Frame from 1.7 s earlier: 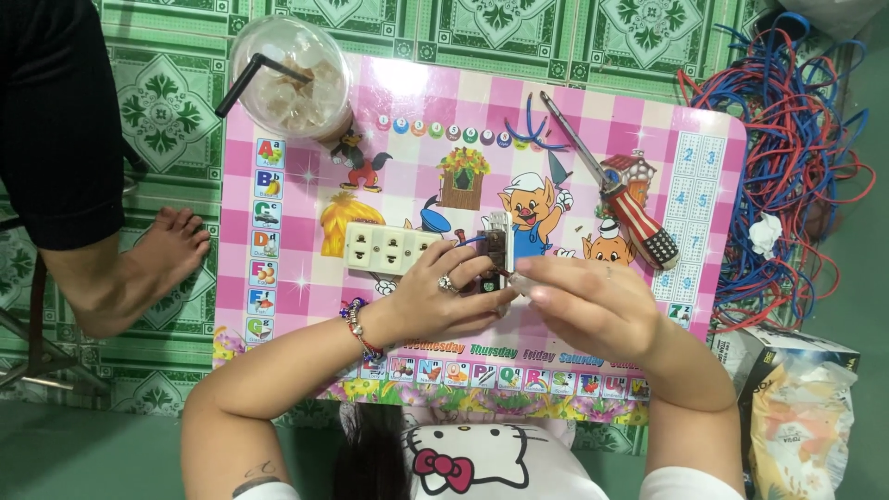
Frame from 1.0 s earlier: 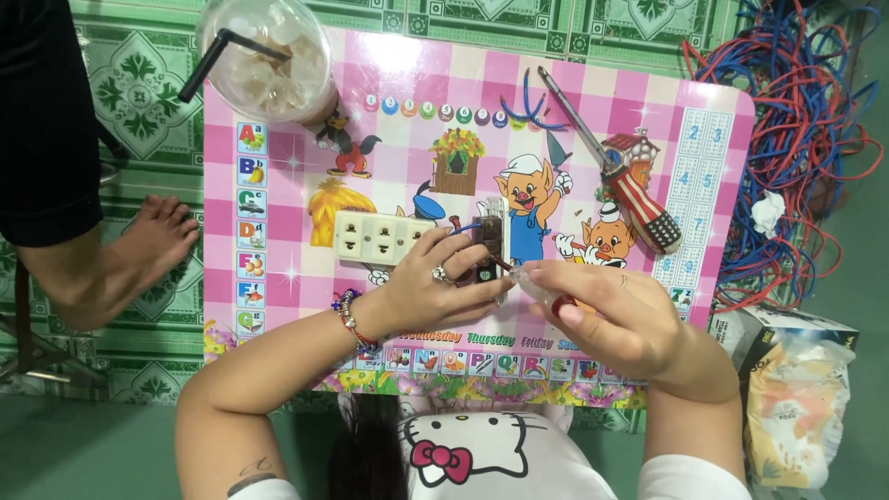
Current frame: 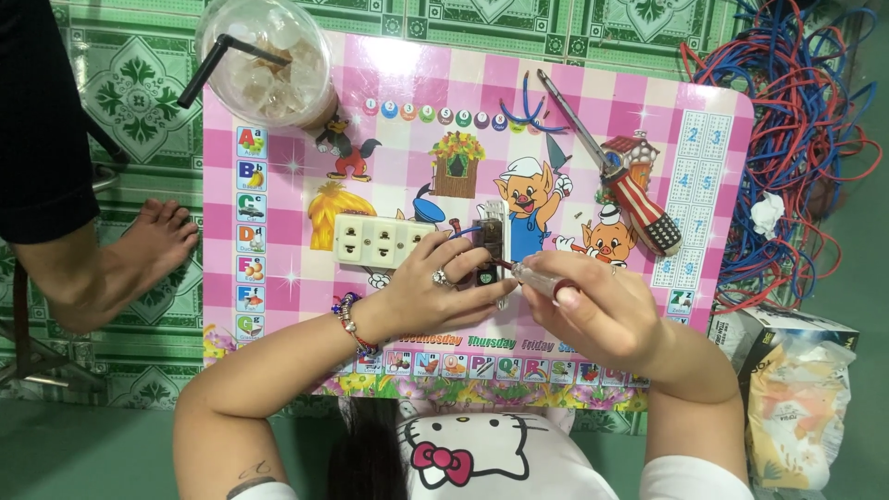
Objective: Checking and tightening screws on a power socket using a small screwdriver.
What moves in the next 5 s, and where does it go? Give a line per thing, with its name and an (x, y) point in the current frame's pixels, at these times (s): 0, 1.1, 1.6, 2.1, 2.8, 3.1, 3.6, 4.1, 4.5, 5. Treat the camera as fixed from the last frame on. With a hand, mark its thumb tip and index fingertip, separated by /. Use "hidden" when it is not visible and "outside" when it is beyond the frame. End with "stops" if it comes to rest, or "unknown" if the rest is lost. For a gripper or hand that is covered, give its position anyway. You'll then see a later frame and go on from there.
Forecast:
right hand: (530, 288)/(547, 290) (555, 287)/(549, 274) (557, 284)/(552, 271) (549, 293)/(540, 286) (521, 313)/(531, 319) (541, 310)/(556, 308) (530, 305)/(539, 306) (540, 313)/(531, 310) (526, 301)/(538, 294) (523, 296)/(529, 295)

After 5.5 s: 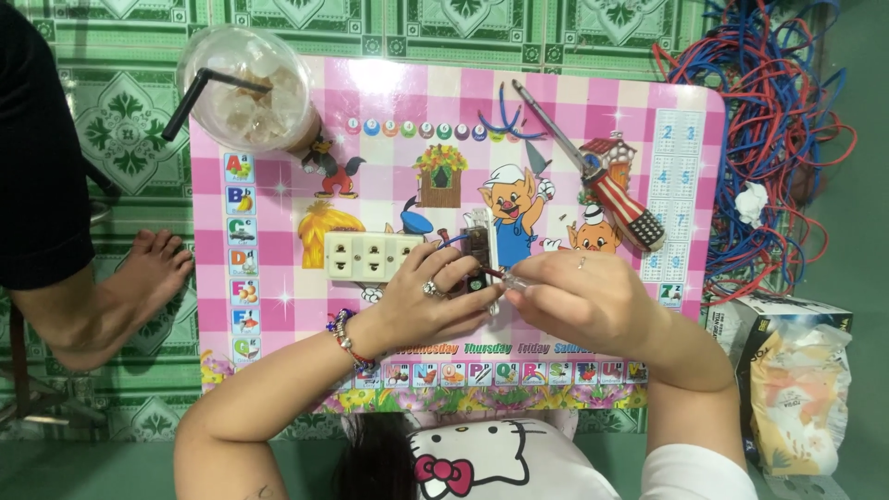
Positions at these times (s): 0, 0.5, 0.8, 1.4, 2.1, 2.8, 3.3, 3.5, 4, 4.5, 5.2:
small clear screwdriver with red cap: (515, 282) (514, 287) (515, 289) (514, 288) (544, 282) (536, 290) (539, 297) (535, 295) (528, 291) (512, 281) (510, 291)
right hand: (513, 296)/(521, 292) (506, 305)/(514, 307) (509, 307)/(513, 307) (498, 296)/(490, 293) (522, 291)/(531, 275) (513, 291)/(529, 284) (515, 299)/(532, 294) (513, 297)/(529, 292) (506, 294)/(525, 286) (497, 288)/(523, 282) (500, 296)/(516, 302)

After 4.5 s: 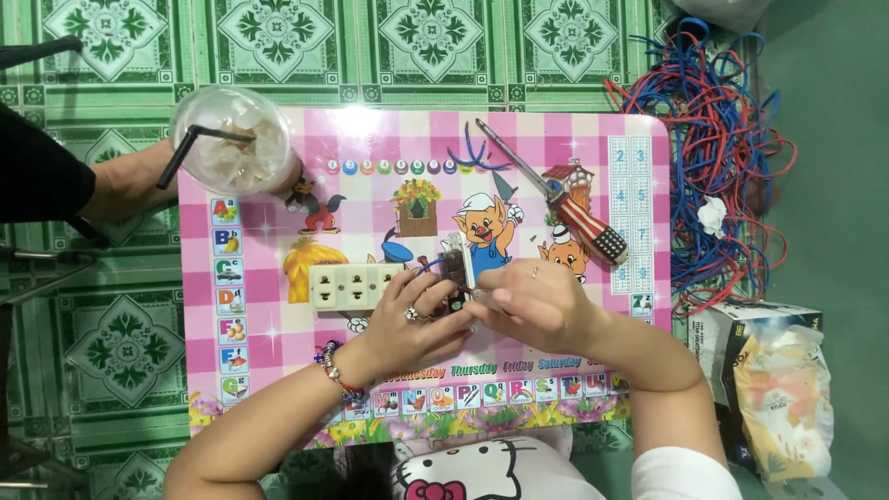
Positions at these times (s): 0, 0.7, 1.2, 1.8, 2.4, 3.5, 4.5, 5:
right hand: (473, 306)/(494, 297) (476, 312)/(487, 313) (482, 324)/(486, 321) (488, 315)/(499, 315) (491, 321)/(490, 326) (497, 307)/(514, 302) (475, 321)/(480, 329) (487, 319)/(494, 322)

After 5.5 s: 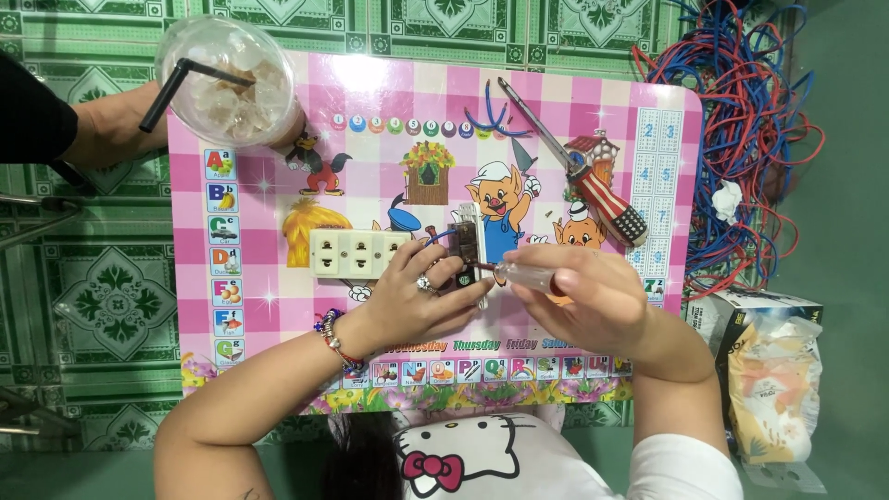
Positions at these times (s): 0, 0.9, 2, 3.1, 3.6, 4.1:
small clear screwdriver with red cap: (526, 276) (507, 278) (502, 279) (502, 284) (515, 271) (504, 280)
right hand: (519, 290)/(562, 281) (497, 286)/(523, 282) (494, 288)/(510, 293) (489, 294)/(508, 300) (509, 282)/(532, 278) (495, 291)/(516, 289)

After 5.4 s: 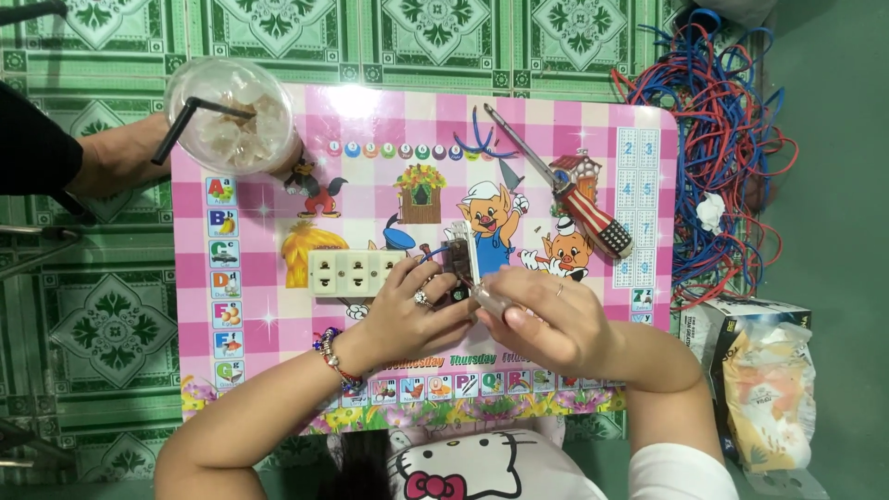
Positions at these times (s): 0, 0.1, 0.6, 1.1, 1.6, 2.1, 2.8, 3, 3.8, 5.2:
small clear screwdriver with red cap: (492, 301) (490, 298) (503, 284) (498, 287) (505, 293) (498, 287) (488, 296) stops
right hand: (483, 310)/(497, 315) (482, 307)/(500, 309) (491, 294)/(521, 283) (493, 298)/(513, 291) (497, 306)/(520, 300) (493, 299)/(514, 294) (489, 305)/(496, 305) (494, 300)/(504, 306) (502, 300)/(503, 303) (494, 307)/(503, 298)

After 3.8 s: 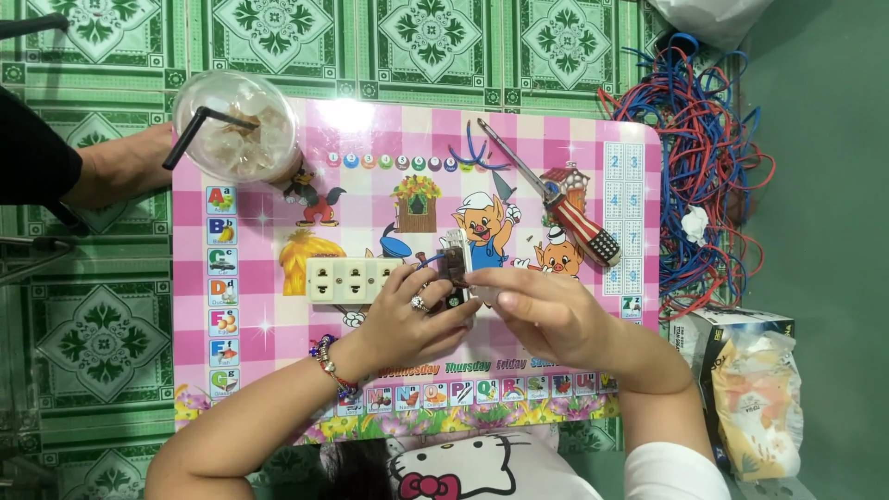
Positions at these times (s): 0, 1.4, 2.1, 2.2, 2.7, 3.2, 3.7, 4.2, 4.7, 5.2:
small clear screwdriver with red cap: (485, 293) (489, 295) (662, 343) (662, 319) hidden hidden hidden hidden hidden hidden
left hand: (468, 333)/(479, 306) (468, 330)/(477, 304) (474, 331)/(480, 300) (473, 330)/(481, 299) (468, 331)/(477, 303) (448, 315)/(422, 266) (454, 305)/(448, 264) (450, 289)/(452, 282) stops
right hand: (499, 303)/(500, 303) (491, 309)/(500, 299) (658, 344)/(740, 362) (657, 293)/(719, 312) (491, 259)/(488, 234) (472, 327)/(477, 304) stops

